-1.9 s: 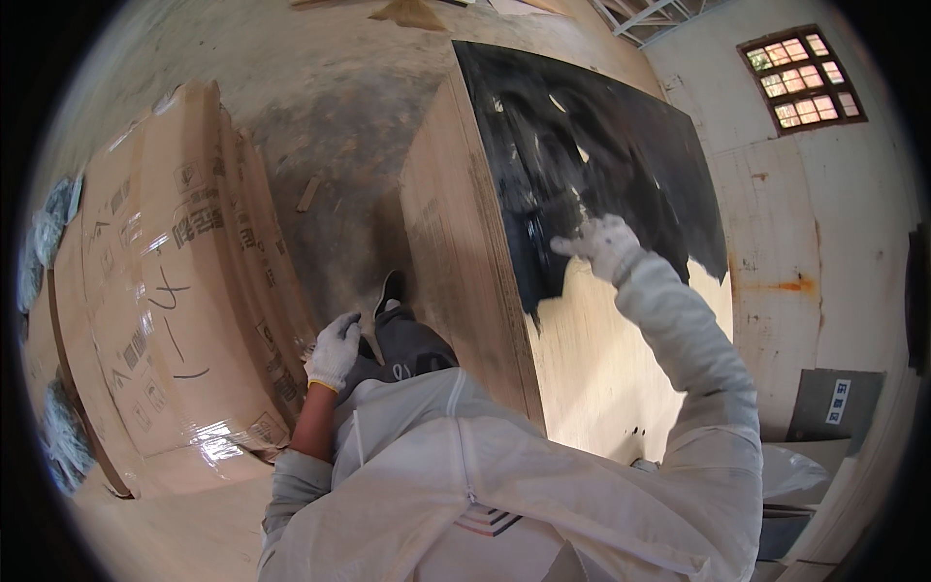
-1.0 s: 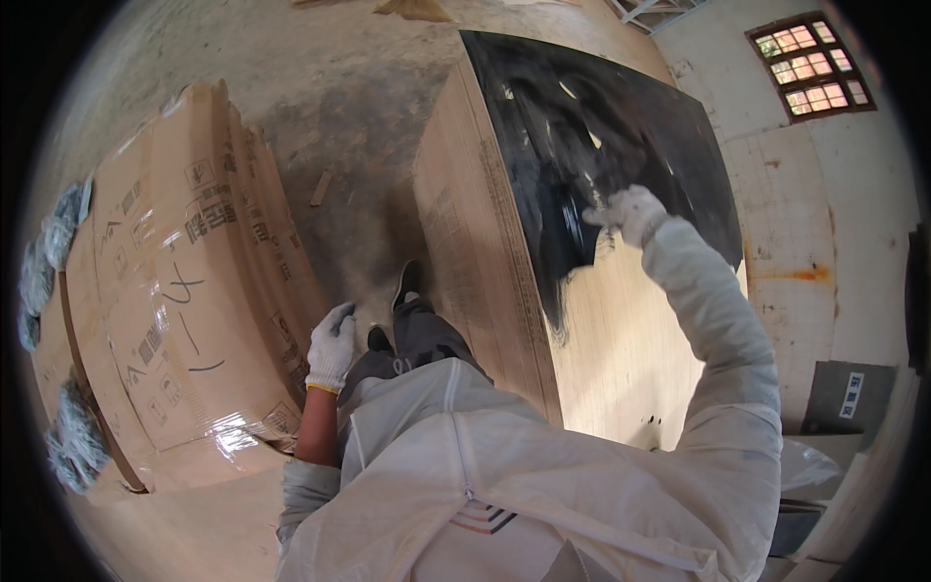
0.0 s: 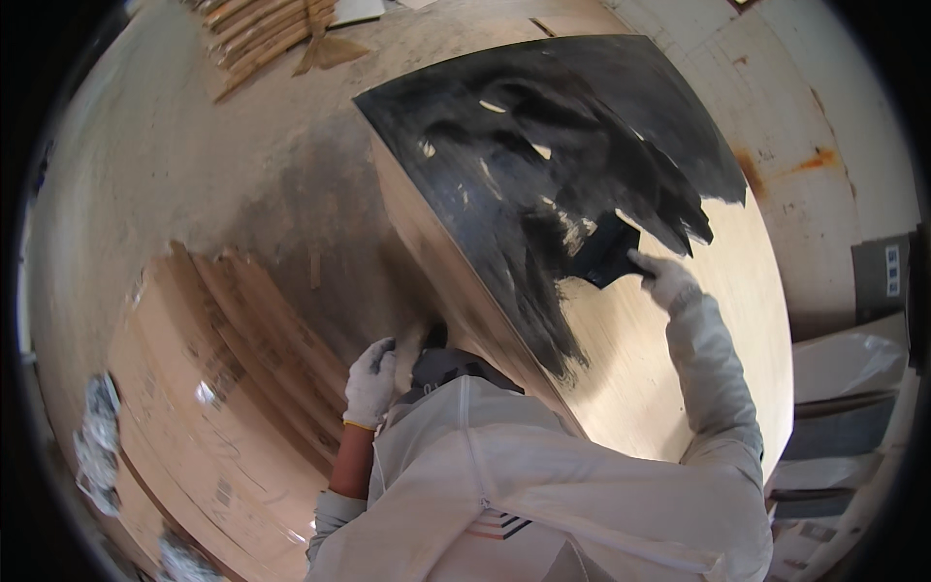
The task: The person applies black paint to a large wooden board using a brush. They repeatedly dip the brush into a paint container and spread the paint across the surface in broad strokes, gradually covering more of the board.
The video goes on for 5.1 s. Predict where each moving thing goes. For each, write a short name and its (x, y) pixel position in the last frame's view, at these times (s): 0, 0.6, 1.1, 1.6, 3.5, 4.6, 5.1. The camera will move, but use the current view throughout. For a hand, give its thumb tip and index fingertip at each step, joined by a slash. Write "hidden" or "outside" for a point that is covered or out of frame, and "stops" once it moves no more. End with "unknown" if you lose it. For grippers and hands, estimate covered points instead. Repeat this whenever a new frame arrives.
wide black paint brush: (607, 252) (535, 233) (555, 237) (570, 257) (557, 297) (504, 143) (506, 122)
left hand: (390, 352)/(391, 339) (488, 269)/(508, 242) (524, 242)/(532, 234) (531, 226)/(552, 235) (522, 258)/(538, 263) (489, 141)/(485, 137) (486, 121)/(482, 119)
right hand: (648, 280)/(631, 252) (510, 274)/(523, 252) (518, 373)/(536, 356) (615, 443)/(636, 438) stops

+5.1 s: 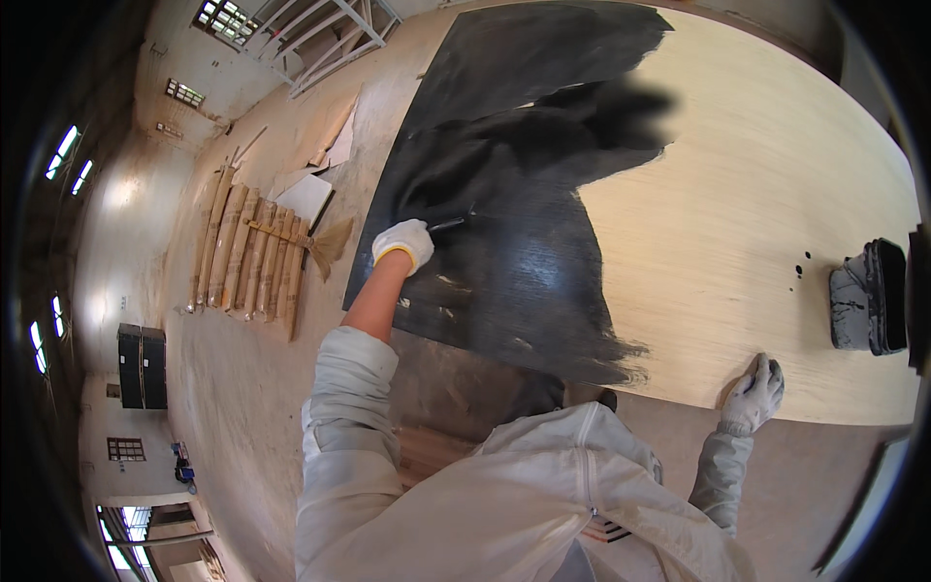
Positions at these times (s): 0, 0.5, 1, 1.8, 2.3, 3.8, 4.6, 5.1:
wide black paint brush: (439, 221) (430, 247) (429, 289) (408, 314) (431, 270) (525, 119) (537, 99) (567, 101)
left hand: (424, 240)/(427, 235) (404, 270)/(408, 254) (410, 314)/(413, 297) (390, 337)/(395, 319) (400, 290)/(409, 273) (501, 131)/(500, 130) (517, 118)/(507, 118) (545, 104)/(539, 106)
right hand: (754, 378)/(767, 354) (756, 377)/(769, 354) (759, 375)/(770, 354) (758, 375)/(769, 354) (759, 378)/(771, 356) (754, 392)/(772, 366) (769, 398)/(793, 379) (769, 409)/(791, 389)

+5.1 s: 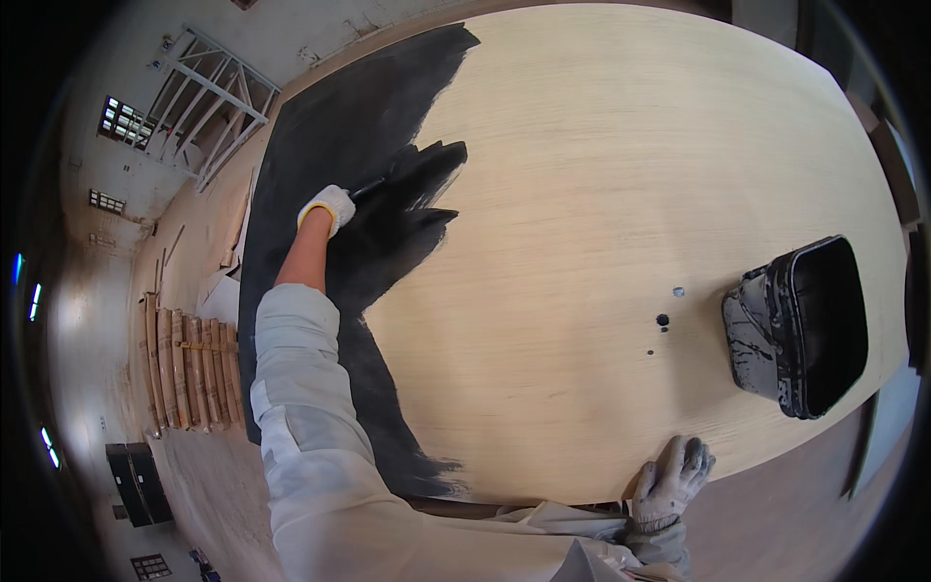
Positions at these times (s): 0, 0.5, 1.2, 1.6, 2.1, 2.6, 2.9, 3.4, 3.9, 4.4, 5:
wide black paint brush: (364, 188) (425, 158) (431, 217) (446, 222) (433, 187) (362, 236) (360, 267) (393, 306) (373, 329) (375, 334) (392, 304)
left hand: (338, 206)/(339, 205) (391, 176)/(393, 173) (396, 245)/(399, 229) (409, 247)/(414, 239) (411, 215)/(413, 206) (348, 266)/(348, 262) (340, 292)/(342, 278) (368, 336)/(372, 317) (348, 362)/(355, 339) (343, 376)/(349, 351) (362, 331)/(367, 317)
right hand: (658, 467)/(687, 438) (718, 443)/(742, 415) (712, 441)/(738, 412) (713, 435)/(739, 406) (714, 433)/(739, 404) (711, 432)/(735, 401) (712, 432)/(736, 402) (716, 430)/(740, 398) (709, 426)/(730, 395) stops

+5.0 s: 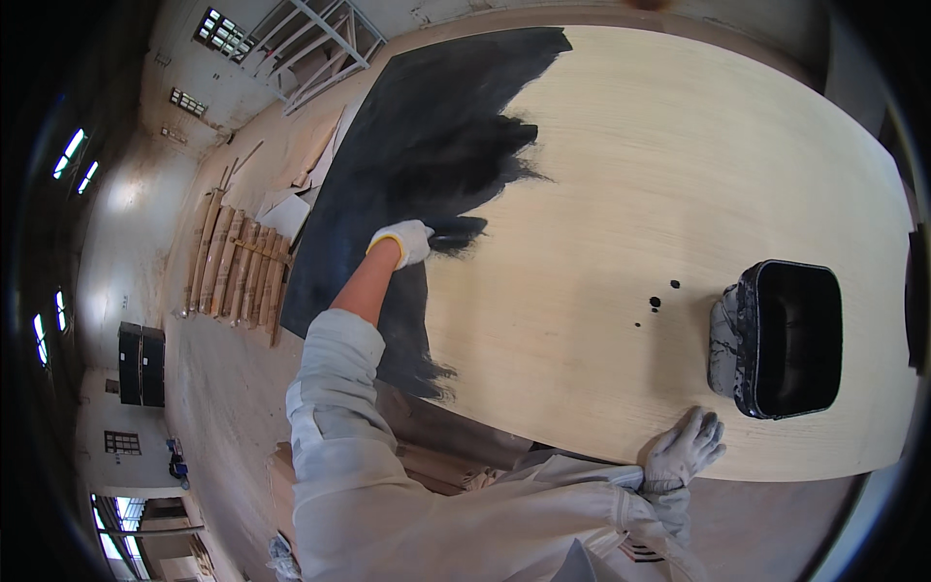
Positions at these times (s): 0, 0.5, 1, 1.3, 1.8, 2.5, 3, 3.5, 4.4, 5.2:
wide black paint brush: (454, 231) (429, 251) (493, 311) (519, 323) (487, 320) (395, 337) (389, 344) (424, 383) (473, 390) (469, 389)
left hand: (424, 243)/(431, 237) (404, 273)/(413, 264) (498, 352)/(484, 319) (550, 401)/(518, 367) (529, 417)/(523, 395) (544, 423)/(548, 400) (544, 424)/(550, 400) (546, 424)/(551, 400) (551, 462)/(549, 443) (549, 504)/(545, 488)
right hand: (677, 433)/(704, 409) (674, 433)/(701, 408) (638, 425)/(652, 393) (553, 377)/(556, 359) (526, 352)/(516, 320) (393, 298)/(389, 304) (386, 310)/(386, 309) (417, 337)/(419, 347) (463, 353)/(466, 349) (437, 357)/(434, 357)

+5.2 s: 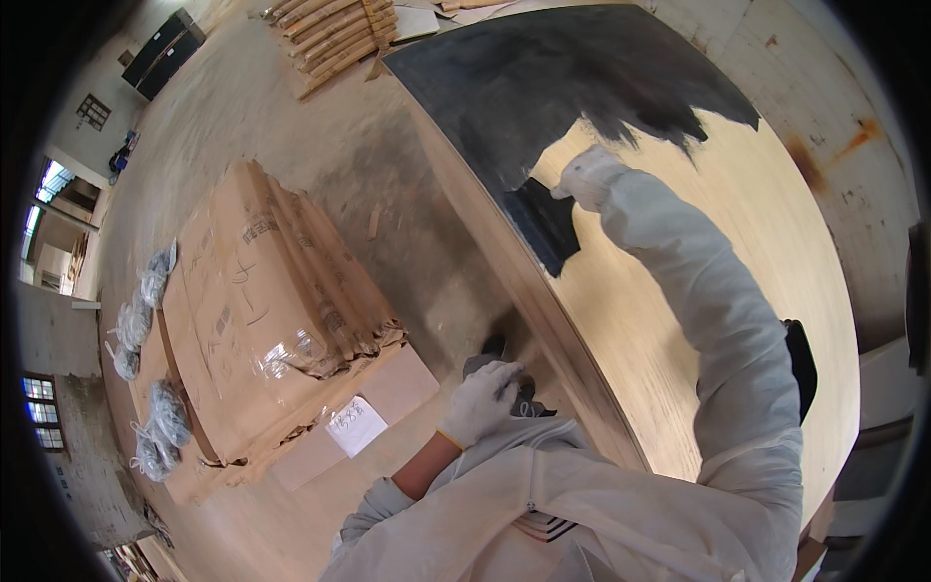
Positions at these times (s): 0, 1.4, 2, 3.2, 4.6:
wide black paint brush: (544, 223) (539, 227) (850, 384) (799, 535) (774, 550)
black paint bucket: (797, 371) (797, 371) (797, 371) (790, 495) (768, 547)
left hand: (515, 384)/(521, 366) (529, 318)/(542, 308) (683, 391)/(691, 371) (779, 454)/(773, 456) (730, 462)/(728, 460)
right hand: (554, 174)/(540, 175) (579, 211)/(572, 213) (833, 453)/(855, 418) (764, 574)/(783, 562) (796, 525)/(792, 523)

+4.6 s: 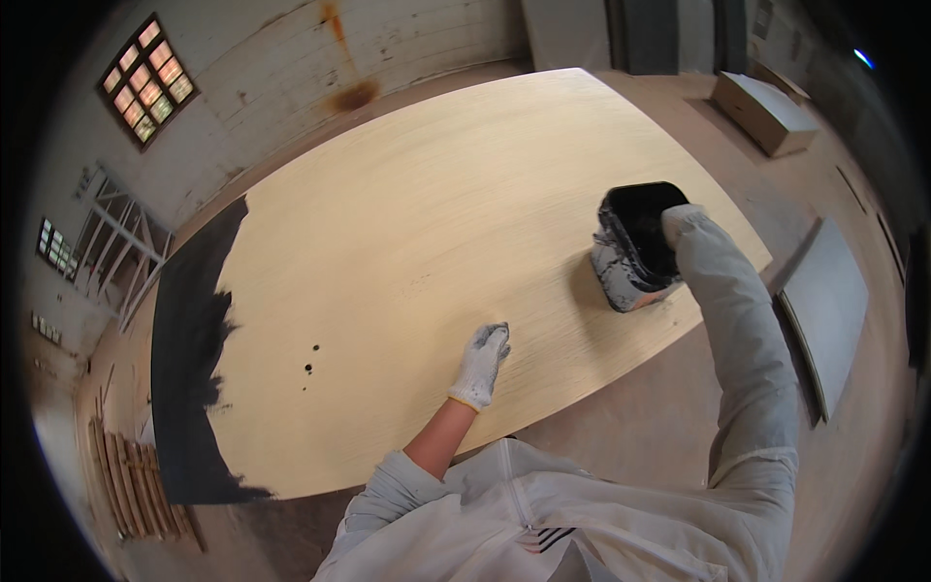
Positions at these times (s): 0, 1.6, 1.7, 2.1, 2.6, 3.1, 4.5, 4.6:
wide black paint brush: (653, 233) (283, 316) (269, 327) (276, 307) (523, 224) (383, 308) (259, 344) (266, 323)
left hand: (500, 331)/(504, 328) (342, 462)/(330, 444) (343, 462)/(330, 445) (331, 465)/(320, 449) (331, 463)/(321, 446) (323, 468)/(314, 453) (329, 467)/(320, 455) (330, 463)/(321, 451)
right hand: (621, 199)/(616, 210) (292, 332)/(300, 317) (282, 340)/(290, 325) (281, 312)/(299, 312) (518, 238)/(531, 230) (399, 335)/(404, 317) (271, 334)/(275, 328) (281, 319)/(280, 312)

